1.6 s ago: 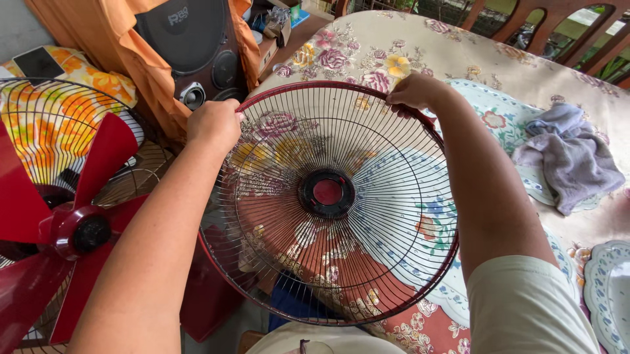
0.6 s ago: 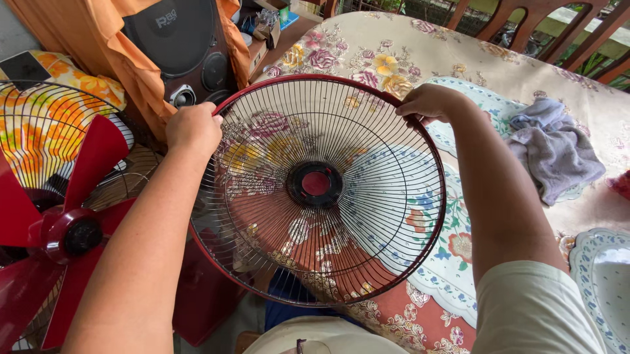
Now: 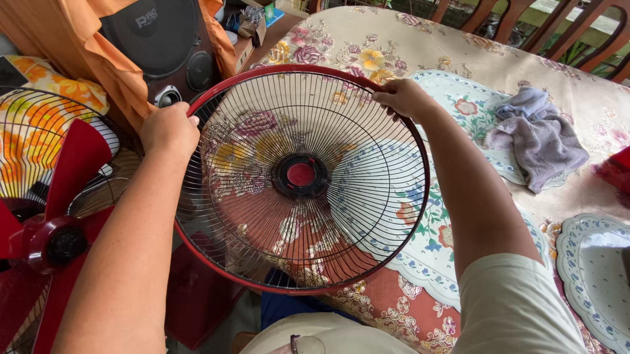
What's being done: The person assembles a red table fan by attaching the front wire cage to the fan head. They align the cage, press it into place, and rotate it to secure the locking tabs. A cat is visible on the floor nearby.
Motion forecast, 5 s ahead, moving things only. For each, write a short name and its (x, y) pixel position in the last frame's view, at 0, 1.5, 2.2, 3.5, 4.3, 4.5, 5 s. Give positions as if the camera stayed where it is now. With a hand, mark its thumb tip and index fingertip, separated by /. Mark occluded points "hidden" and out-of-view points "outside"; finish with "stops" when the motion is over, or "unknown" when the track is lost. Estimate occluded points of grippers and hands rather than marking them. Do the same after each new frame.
black wire fan grille with red hub: (300, 175) (303, 169) (301, 150) (306, 142) (301, 147) stops
red plastic fan rim ring: (300, 179) (299, 169) (313, 151) (323, 132) (328, 102) (324, 94) (158, 196)
left hand: (194, 118)/(187, 118) (195, 120)/(185, 118) (173, 146)/(170, 137) (219, 167)/(221, 151) (215, 174)/(204, 152) (197, 177)/(184, 158) (67, 223)/(28, 173)
right hand: (374, 98)/(381, 101) (403, 120)/(403, 125) (403, 115)/(403, 120) (417, 133)/(422, 120) (470, 85)/(451, 75) (479, 86)/(452, 78) (289, 285)/(263, 248)

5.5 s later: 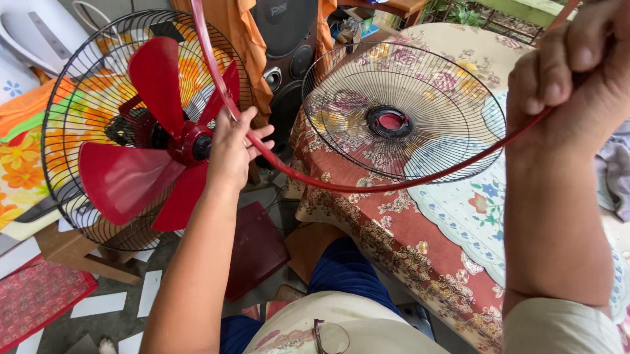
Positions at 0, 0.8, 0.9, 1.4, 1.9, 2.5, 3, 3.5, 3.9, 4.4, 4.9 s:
black wire fan grille with red hub: (391, 121) (391, 121) (396, 121) (485, 68) outside (571, 11) (575, 12) (465, 33) (388, 96) (367, 126) (368, 125)
red plastic fan rim ring: (389, 54) (359, 20) (361, 19) (346, 29) (387, 72) (383, 10) (403, 136) (391, 141) (377, 131) (369, 128) (370, 124)
left hand: (244, 116)/(236, 103) (189, 40)/(193, 24) (186, 35)/(189, 17) (188, 47)/(200, 46) (241, 82)/(251, 78) (318, 37)/(325, 31) (324, 186)/(328, 186) (299, 153)/(272, 138) (287, 127)/(291, 126) (278, 120)/(285, 111) (272, 111)/(279, 100)
right hand: (603, 14)/(570, 71) (434, 208)/(413, 155) (417, 205)/(395, 172) (506, 104)/(513, 92) (582, 30)/(583, 24) (589, 61)/(601, 53) (583, 59)/(594, 54) (495, 110)/(496, 94) (432, 161)/(425, 153) (417, 188)/(407, 180) (405, 205)/(392, 183)

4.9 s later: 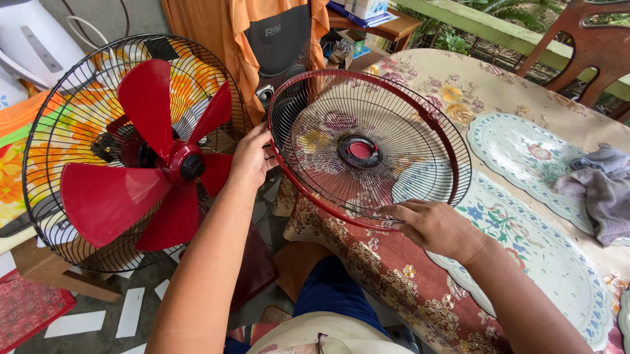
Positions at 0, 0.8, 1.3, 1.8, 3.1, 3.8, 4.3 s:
left hand: (268, 131)/(275, 120) (270, 142)/(265, 120) (268, 135)/(270, 124) (263, 130)/(267, 141) (268, 127)/(272, 133) (273, 122)/(272, 131) (272, 118)/(270, 131)
right hand: (396, 230)/(383, 207) (449, 124)/(438, 135) (454, 118)/(445, 129) (452, 121)/(446, 131) (453, 128)/(455, 139) (458, 130)/(452, 144) (458, 133)/(449, 140)

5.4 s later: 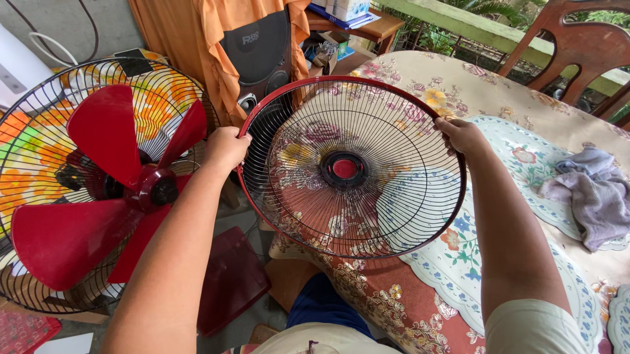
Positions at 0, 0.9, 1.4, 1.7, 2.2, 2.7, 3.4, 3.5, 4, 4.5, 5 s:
red plastic fan rim ring: (351, 166) (358, 167) (357, 170) (359, 173) (359, 172) (357, 172) (350, 182) (351, 182) (351, 178) (360, 156) (357, 165)
left hand: (251, 135)/(248, 144) (259, 95)/(256, 119) (266, 93)/(265, 110) (268, 98)/(267, 113) (274, 101)/(267, 109) (274, 97)/(270, 103) (274, 93)/(271, 97) (275, 92)/(272, 96) (266, 93)/(263, 110) (256, 124)/(255, 127) (255, 124)/(249, 122)
right hand: (437, 125)/(438, 130) (442, 133)/(444, 137) (441, 133)/(443, 140) (442, 134)/(445, 141) (446, 136)/(446, 144) (448, 136)/(449, 140) (444, 133)/(441, 140) (443, 135)/(441, 141) (445, 135)/(446, 144) (454, 137)/(453, 144) (455, 150)/(453, 149)

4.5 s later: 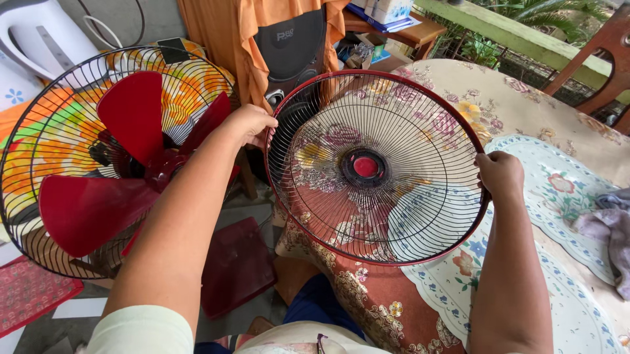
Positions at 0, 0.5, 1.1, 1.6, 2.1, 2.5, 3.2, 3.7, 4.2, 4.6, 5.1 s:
black wire fan grille with red hub: (365, 167) (363, 174) (368, 176) (367, 179) (373, 180) (374, 196) (368, 198) (371, 194) stops
red plastic fan rim ring: (377, 167) (374, 176) (378, 178) (383, 185) (397, 187) (394, 209) (385, 210) (388, 205) stops
left hand: (276, 124)/(275, 126) (275, 124)/(269, 121) (278, 117)/(281, 113) (283, 112)/(285, 107) (298, 112)/(289, 111) (303, 123)/(292, 128) (309, 108)/(307, 121) (309, 105)/(309, 112) (316, 102)/(316, 113) (320, 102)/(316, 112) (321, 100)/(315, 104)
right hand: (480, 159)/(479, 165) (480, 172)/(478, 170) (409, 167)/(408, 137) (299, 99)/(288, 75) (313, 98)/(315, 94) (383, 99)/(386, 100) (328, 89)/(335, 99) (323, 92)/(332, 100) (320, 97)/(326, 101) (320, 97)/(327, 101) (326, 98)/(324, 95)

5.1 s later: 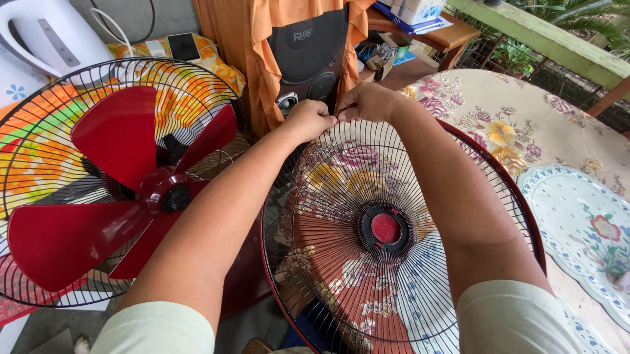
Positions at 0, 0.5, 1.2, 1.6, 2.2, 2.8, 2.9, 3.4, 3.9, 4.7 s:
red plastic fan rim ring: (402, 242) (402, 241) (400, 240) (414, 245) (408, 244) (409, 247) (407, 244) (401, 241) (396, 237) (388, 236)
left hand: (336, 120)/(329, 123) (335, 123)/(331, 126) (334, 135)/(325, 119) (317, 129)/(314, 146) (329, 127)/(328, 135) (337, 137)/(328, 131) (336, 131)/(323, 134) (333, 115)/(325, 128) (380, 98)/(374, 96) (379, 97)/(371, 98)
right hand: (341, 119)/(340, 115) (348, 122)/(346, 111) (350, 126)/(345, 110) (371, 128)/(371, 106) (355, 118)/(365, 124) (371, 107)/(374, 103) (400, 95)/(395, 100) (404, 112)/(405, 114) (395, 96)/(381, 88) (386, 97)/(380, 90)

